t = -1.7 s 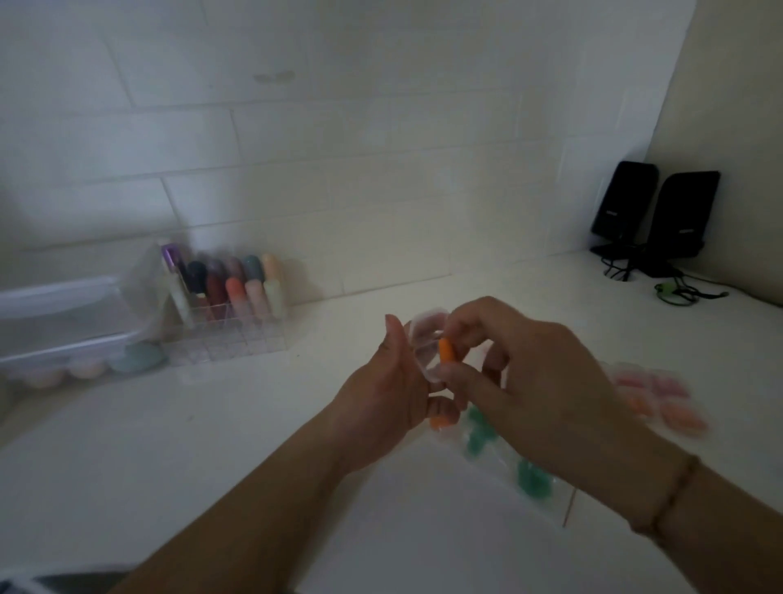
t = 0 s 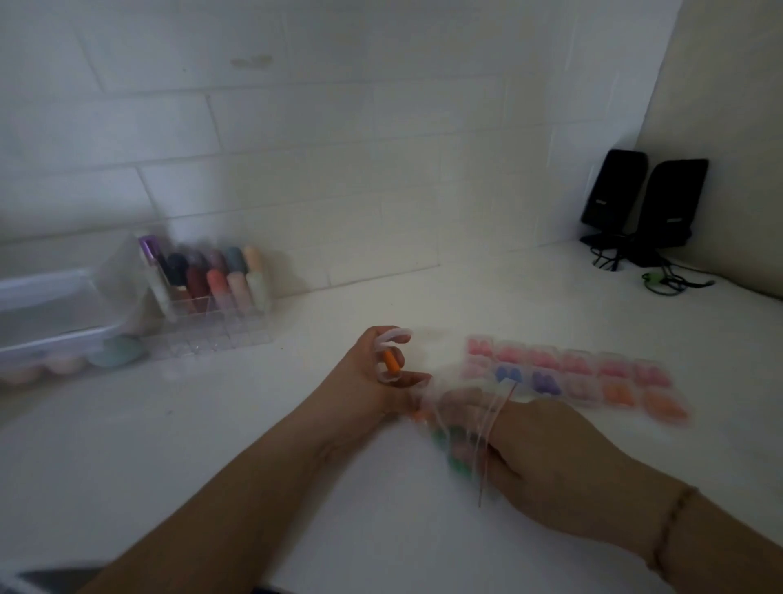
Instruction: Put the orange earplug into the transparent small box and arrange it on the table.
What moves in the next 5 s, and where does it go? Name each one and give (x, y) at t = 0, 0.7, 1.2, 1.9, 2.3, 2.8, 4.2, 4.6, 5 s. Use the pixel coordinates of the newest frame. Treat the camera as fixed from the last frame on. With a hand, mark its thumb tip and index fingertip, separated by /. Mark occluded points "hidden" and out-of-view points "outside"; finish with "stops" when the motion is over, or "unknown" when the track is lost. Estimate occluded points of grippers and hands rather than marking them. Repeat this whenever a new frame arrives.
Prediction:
clear zip bag of earplugs: hidden (460, 419) (452, 417) (449, 420) (447, 423) (449, 420) (378, 380) stops
small clear box for orange earplugs: hidden (380, 349) (372, 342) (379, 347) (382, 350) (381, 349) (506, 346) (502, 356) (507, 359)
orange earplug: hidden (382, 358) (375, 352) (381, 356) (383, 356) (381, 354) (497, 356) (491, 367) (498, 370)
orange earplug: hidden (428, 400) (423, 393) (427, 394) (421, 405) (423, 401) (577, 310) (529, 353) (521, 370)

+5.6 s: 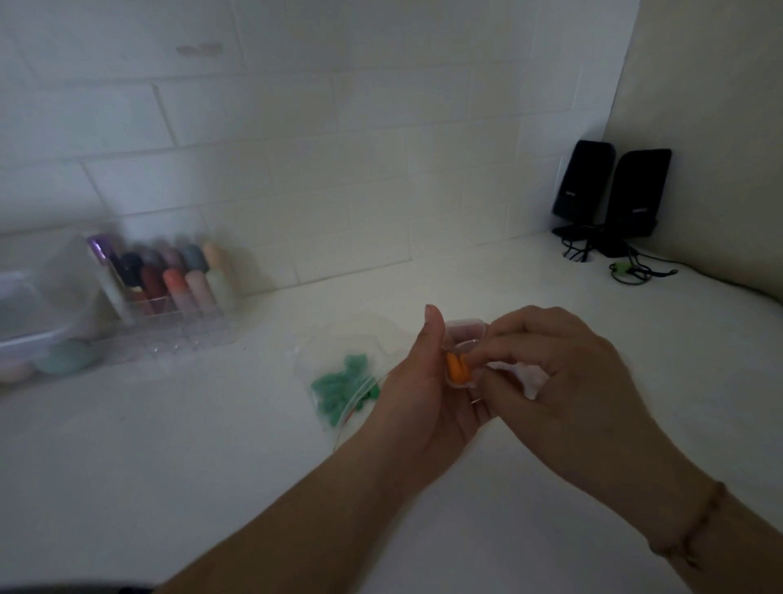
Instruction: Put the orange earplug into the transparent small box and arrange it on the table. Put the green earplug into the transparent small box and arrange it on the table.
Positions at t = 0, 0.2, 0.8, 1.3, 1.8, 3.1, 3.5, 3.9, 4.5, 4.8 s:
small clear box for orange earplugs: (462, 355) (463, 364) (489, 366) (461, 382) (436, 396) stops
small clear box for green earplugs: hidden hidden hidden hidden hidden (504, 292) (515, 309) (527, 321) (518, 331) (547, 362)
orange earplug: (454, 366) (453, 368) (483, 367) (455, 382) (430, 395) stops
orange earplug: (464, 370) (470, 368) (496, 367) (467, 382) (442, 396) stops
left hand: (438, 311)/(489, 336) (480, 349)/(493, 324) (465, 379)/(462, 319) (429, 416)/(425, 413) (667, 425)/(670, 396) (474, 284)/(519, 297) (486, 305)/(526, 308) (527, 319)/(530, 311) (524, 320)/(526, 328) (561, 404)/(578, 368)
right hand: (476, 367)/(458, 361) (519, 327)/(503, 328) (492, 346)/(489, 366) (441, 370)/(447, 381) (768, 242)/(760, 249) (529, 291)/(507, 273) (533, 317)/(537, 299) (530, 329)/(529, 301) (537, 341)/(530, 322) (542, 323)/(537, 330)

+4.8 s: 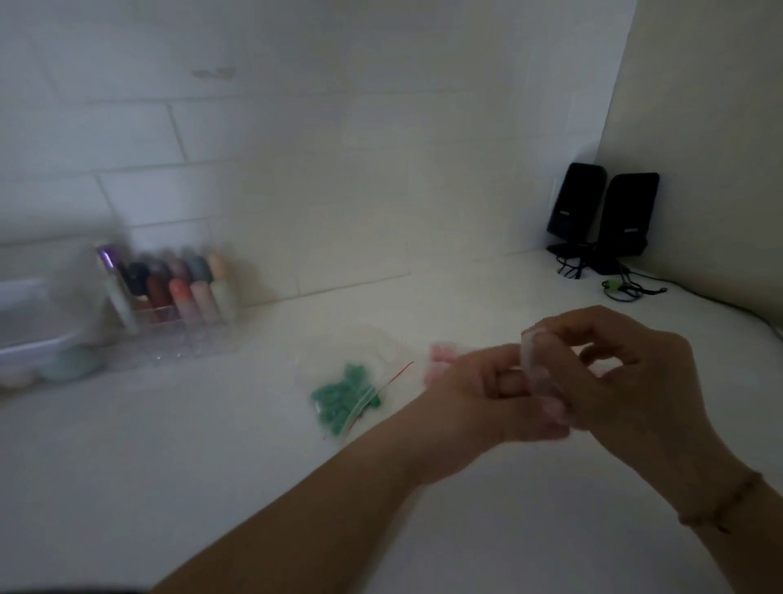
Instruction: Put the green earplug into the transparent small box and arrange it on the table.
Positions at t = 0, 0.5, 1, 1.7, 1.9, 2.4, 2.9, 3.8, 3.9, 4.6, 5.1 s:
small clear box for green earplugs: (542, 374) (317, 300) (331, 325) (388, 352) (392, 350) (321, 312) (324, 320) (384, 357) (387, 359) (406, 379) (413, 380)
green earplug: hidden hidden hidden (394, 350) (386, 364) (322, 323) (325, 330) (376, 371) (380, 371) (403, 389) (411, 394)
green earplug: hidden hidden hidden hidden hidden hidden hidden (418, 336) (426, 329) (408, 384) (414, 383)
left hand: (555, 415)/(571, 380) (324, 278)/(334, 279) (327, 292)/(344, 308) (386, 312)/(425, 333) (394, 317)/(422, 352) (299, 274)/(335, 293) (304, 285)/(336, 306) (369, 303)/(420, 342) (369, 305)/(427, 341) (397, 324)/(443, 361) (411, 366)/(438, 333)
right hand: (536, 336)/(532, 343) (403, 466)/(384, 448) (391, 433)/(373, 418) (381, 360)/(380, 335) (364, 365)/(381, 356) (396, 423)/(391, 425) (368, 425)/(384, 422) (418, 345)/(421, 325) (439, 331)/(429, 319) (399, 368)/(404, 364) (442, 320)/(423, 322)

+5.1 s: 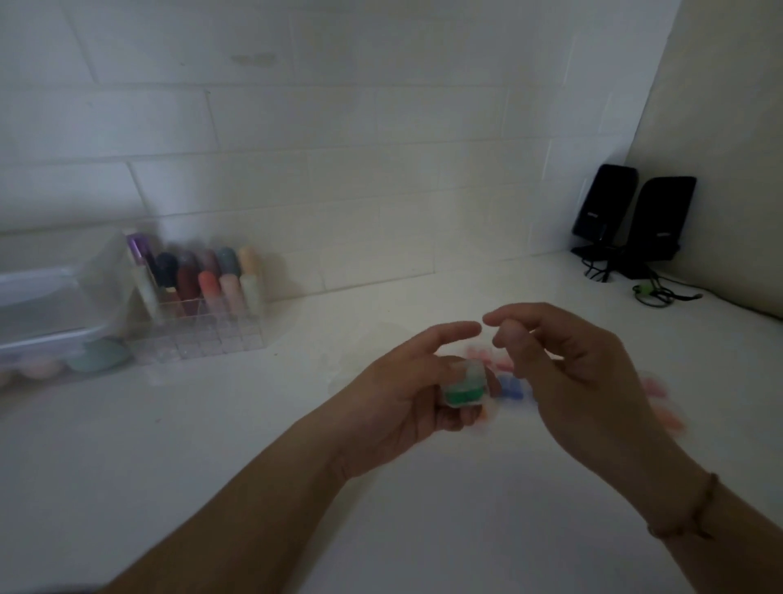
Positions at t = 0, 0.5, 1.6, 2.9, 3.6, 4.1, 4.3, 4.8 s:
clear zip bag of earplugs: hidden (371, 387) (371, 387) (371, 387) (371, 387) (371, 387) (371, 387) (386, 401)
small clear box for green earplugs: (465, 383) (493, 369) hidden hidden hidden (512, 418) stops
small clear box for green earplugs: hidden hidden hidden (611, 388) (605, 403) (557, 355) (416, 269) (363, 301)
green earplug: (462, 398) (487, 370) hidden hidden hidden hidden hidden hidden
green earplug: (466, 387) (500, 369) hidden hidden hidden hidden hidden hidden
left hand: (467, 369)/(488, 335) (493, 392)/(469, 300) (600, 458)/(605, 433) (632, 382)/(620, 383) (655, 413)/(629, 394) (583, 344)/(591, 331) (428, 237)/(434, 245) (356, 270)/(375, 281)
right hand: (509, 322)/(483, 324) (491, 363)/(498, 357) outside (654, 394)/(642, 392) (643, 414)/(644, 424) (659, 390)/(640, 393) (540, 444)/(518, 428) (429, 435)/(412, 414)

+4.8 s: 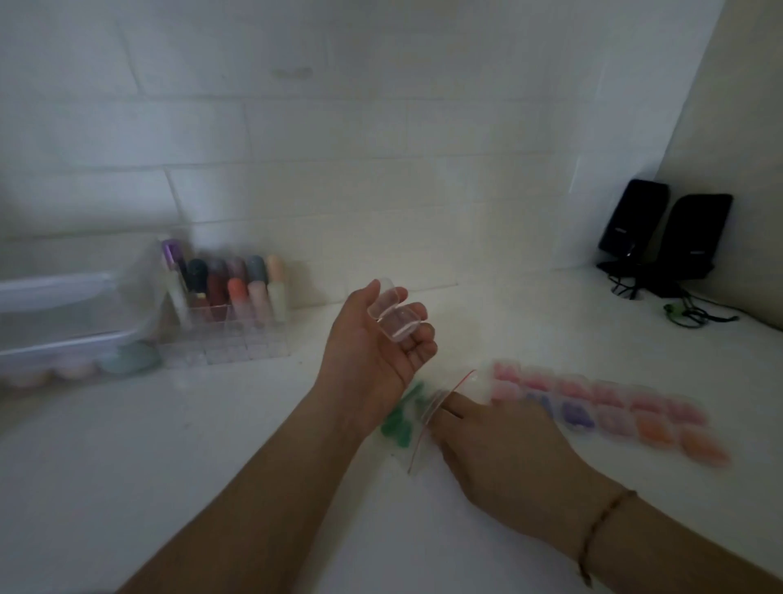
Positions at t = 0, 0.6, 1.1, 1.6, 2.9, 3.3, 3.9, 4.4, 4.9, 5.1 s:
small clear box for green earplugs: (395, 315) (422, 323) (423, 320) (401, 318) (449, 342) (497, 389) (511, 409) (613, 409) (586, 446) (580, 448)
green earplug: hidden (473, 309) (430, 337) (403, 329) (446, 356) (491, 404) (503, 409) (605, 410) (580, 446) (575, 444)
green earplug: hidden hidden hidden hidden (516, 427) (515, 390) (517, 409) (620, 410) (593, 449) (590, 446)
left hand: (389, 283)/(408, 295) (409, 283)/(444, 300) (418, 295)/(457, 318) (385, 280)/(419, 298) (439, 295)/(481, 323) (494, 341)/(538, 373) (524, 415)/(524, 317) (544, 434)/(561, 402) (532, 449)/(553, 445) (559, 441)/(579, 427)
right hand: (457, 454)/(440, 431) (466, 309)/(450, 301) (406, 340)/(415, 327) (471, 413)/(479, 428) (533, 453)/(533, 448) (529, 408)/(523, 401) (550, 384)/(544, 409) (616, 399)/(623, 404) (588, 429)/(612, 435) (642, 369)/(662, 388)

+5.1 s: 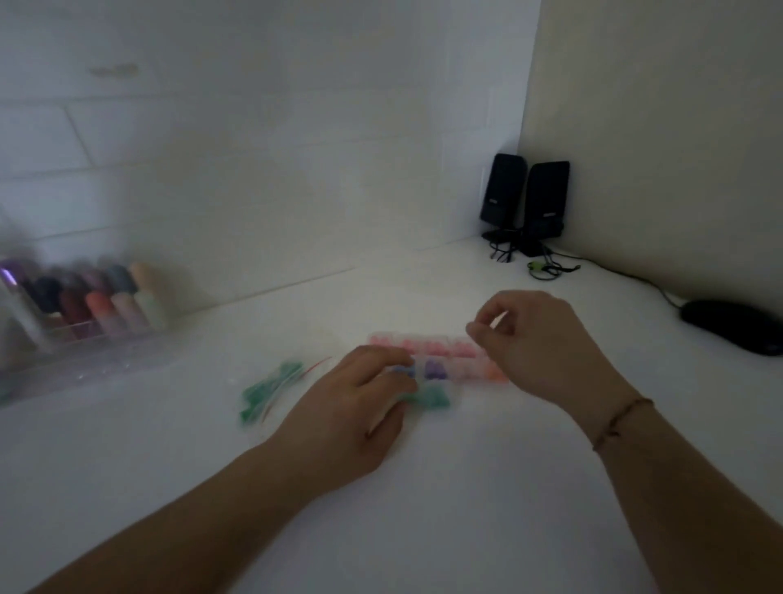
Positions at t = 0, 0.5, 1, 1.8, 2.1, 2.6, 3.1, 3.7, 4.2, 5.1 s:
small clear empty box: hidden hidden hidden (383, 343) (392, 337) (389, 349) (389, 357) (246, 296) (231, 333) (243, 338)
left hand: (399, 394)/(414, 379) (599, 401)/(603, 366) (624, 370)/(624, 342) (389, 347)/(384, 310) (370, 320)/(413, 322) (390, 355)/(401, 335) (389, 360)/(397, 337) (252, 268)/(274, 250) (232, 298)/(239, 300) (239, 305)/(253, 309)
right hand: (465, 321)/(479, 334) (650, 327)/(645, 325) (672, 362)/(652, 342) (394, 356)/(400, 338) (411, 340)/(399, 306) (413, 345)/(413, 341) (414, 356)/(417, 361) (378, 389)/(372, 387) (266, 437)/(247, 414) (252, 424)/(250, 418)

